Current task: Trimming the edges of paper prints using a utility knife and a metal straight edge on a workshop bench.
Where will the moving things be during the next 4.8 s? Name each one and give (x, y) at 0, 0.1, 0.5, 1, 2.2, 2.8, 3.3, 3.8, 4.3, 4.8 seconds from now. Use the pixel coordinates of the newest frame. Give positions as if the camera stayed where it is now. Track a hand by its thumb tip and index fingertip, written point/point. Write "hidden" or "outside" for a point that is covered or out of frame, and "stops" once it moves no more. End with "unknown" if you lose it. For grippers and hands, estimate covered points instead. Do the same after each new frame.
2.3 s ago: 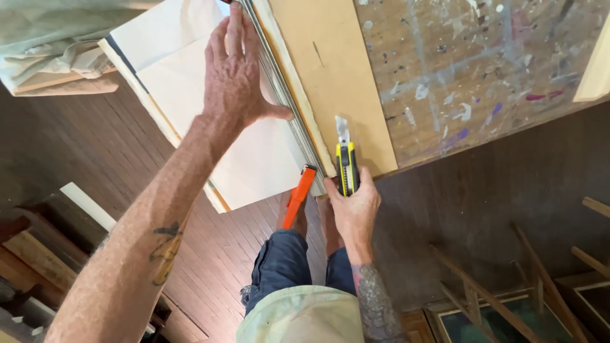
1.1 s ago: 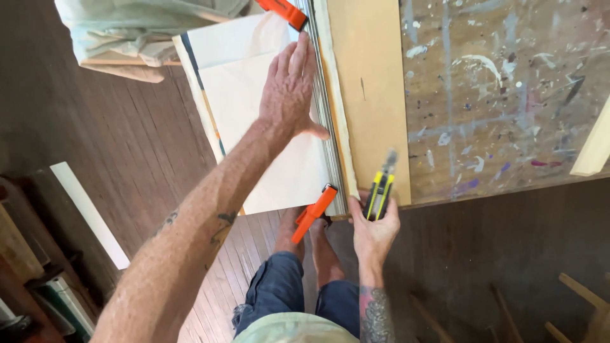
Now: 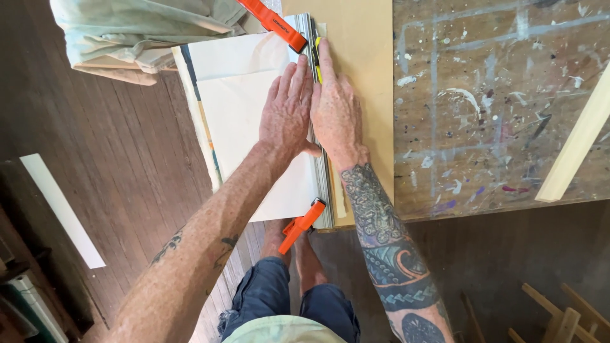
yellow and black utility knife: (317, 57) (325, 50) (392, 66) (391, 66) (315, 50) (320, 87) (326, 99) (314, 55) (309, 54) (312, 76)
right hand: (317, 83)/(325, 39) (323, 79)/(340, 33) (375, 80)/(410, 53) (379, 81)/(407, 55) (324, 92)/(315, 39) (325, 121)/(327, 76) (328, 121)/(333, 76) (317, 81)/(322, 34) (309, 79)/(316, 37) (314, 91)/(316, 53)

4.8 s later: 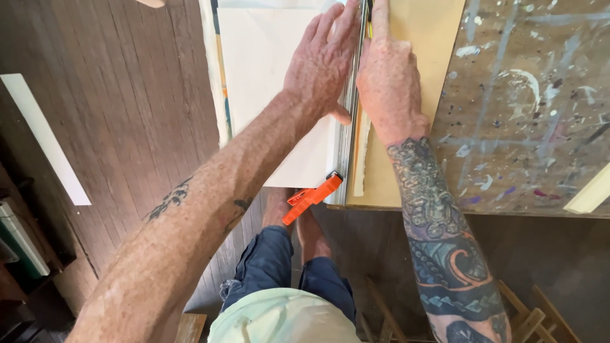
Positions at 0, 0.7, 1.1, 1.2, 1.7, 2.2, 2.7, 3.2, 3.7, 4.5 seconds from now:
yellow and black utility knife: (369, 24) (370, 55) (369, 72) (370, 77) (406, 120) (383, 97) (382, 101) (381, 109) (359, 201) (376, 213)
right hand: (366, 44)/outside (343, 95)/(385, 36) (352, 111)/(378, 69) (340, 116)/(378, 71) (388, 138)/(397, 137) (368, 110)/(388, 104) (365, 105)/(389, 103) (368, 108)/(388, 109) (346, 198)/(361, 202) (345, 208)/(374, 205)

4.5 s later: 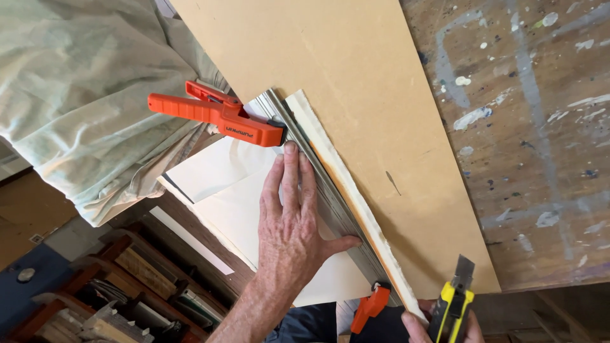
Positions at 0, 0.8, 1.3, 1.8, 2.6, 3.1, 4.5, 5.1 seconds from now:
yellow and black utility knife: (452, 307) (441, 294) (439, 282) (422, 267) (264, 164) (275, 143) (297, 169) (284, 187)
left hand: (357, 247)/(305, 157) (354, 246)/(304, 156) (322, 208)/(292, 175) (298, 161)/(288, 162) (291, 149)/(289, 149) (279, 154)/(283, 151) (269, 154)/(271, 150) (272, 144)/(276, 148)
right hand: (406, 313)/(446, 291) (406, 288)/(435, 283) (412, 288)/(432, 282) (409, 296)/(427, 257) (278, 189)/(247, 133) (298, 176)/(274, 124) (331, 207)/(297, 162) (303, 213)/(284, 165)

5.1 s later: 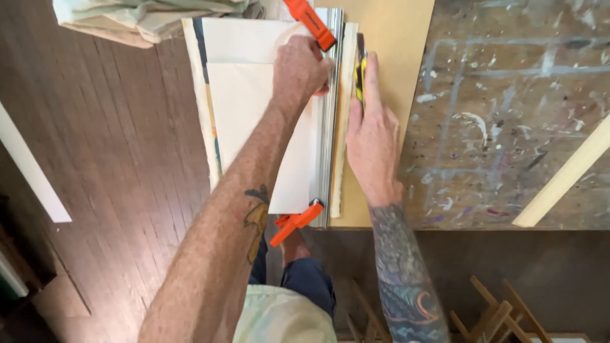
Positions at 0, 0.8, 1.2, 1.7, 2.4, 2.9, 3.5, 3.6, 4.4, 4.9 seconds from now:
yellow and black utility knife: (360, 74) (348, 78) (350, 112) (351, 53) (348, 64) (350, 81) (359, 148) (384, 142) (436, 149) (462, 153)
left hand: (322, 61)/(323, 65) (328, 61)/(327, 60) (332, 59)/(329, 60) (330, 59)/(326, 61) (330, 57)/(323, 60) (335, 56)/(328, 59) (333, 56)/(327, 62) (335, 58)/(328, 74) (336, 116)/(344, 101) (344, 141)/(353, 137)
right hand: (354, 101)/(378, 57) (350, 117)/(359, 69) (353, 144)/(361, 102) (348, 77)/(369, 30) (345, 99)/(359, 52) (347, 120)/(359, 75) (360, 170)/(369, 123) (373, 160)/(397, 122) unknown

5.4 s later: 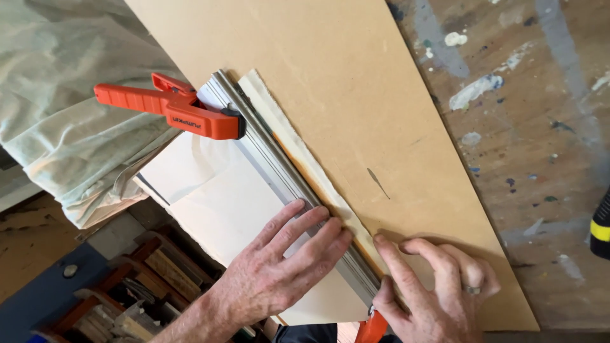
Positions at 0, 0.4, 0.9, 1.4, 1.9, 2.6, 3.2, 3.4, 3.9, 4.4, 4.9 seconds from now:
orange spring clamp: (372, 328) (372, 328) (372, 328) (372, 328) (372, 328) (370, 280) (504, 279) (536, 277) stops
orange spring clamp: (173, 108) (173, 108) (173, 108) (173, 108) (173, 108) (173, 108) (173, 108) (173, 108) (173, 108) (205, 104) outside
narrow paper offcut strip: (319, 181) (331, 187) (487, 125) (513, 126) stops
left hand: (326, 261)/(349, 235) (320, 260)/(348, 234) (327, 259)/(350, 233) (314, 241)/(321, 209) (261, 289)/(262, 271) (355, 289)/(323, 228) (328, 252)/(326, 220) (307, 248)/(330, 222) (183, 143)/(157, 70) (206, 131)/(188, 95) outside
right hand: (404, 274)/(383, 240) (391, 264)/(386, 253) (482, 238)/(465, 236) (388, 250)/(390, 227) outside/(390, 318) (345, 291)/(355, 286) (443, 320)/(577, 342) (337, 288)/(340, 270) (315, 217)/(330, 173) (328, 201)/(344, 162) (318, 210)/(348, 170)

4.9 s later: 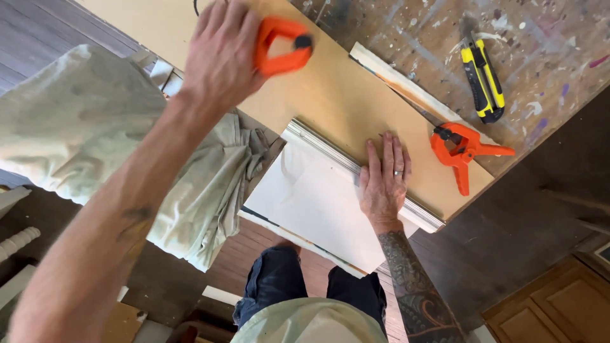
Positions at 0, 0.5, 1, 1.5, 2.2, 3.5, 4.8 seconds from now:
orange spring clamp: (274, 48) (283, 26) stops
metal straight edge: (360, 173) (360, 173) (366, 152) (388, 142) (388, 142) hidden hidden
colorful art print: (301, 240) (301, 240) (302, 245) (313, 222) (474, 238) outside outside
white paper sheets: (322, 205) (322, 205) (327, 203) (319, 217) (431, 254) (365, 169) outside
left hand: (279, 58)/(259, 16) (299, 238)/(274, 226) (314, 225)/(311, 220) (293, 240)/(293, 233) (377, 214)/(374, 188) (387, 170)/(393, 112) outside
right hand: (365, 164)/(370, 140) (369, 162)/(370, 141) (382, 162)/(386, 157) (375, 181)/(370, 171) (539, 342)/(536, 301) outside outside

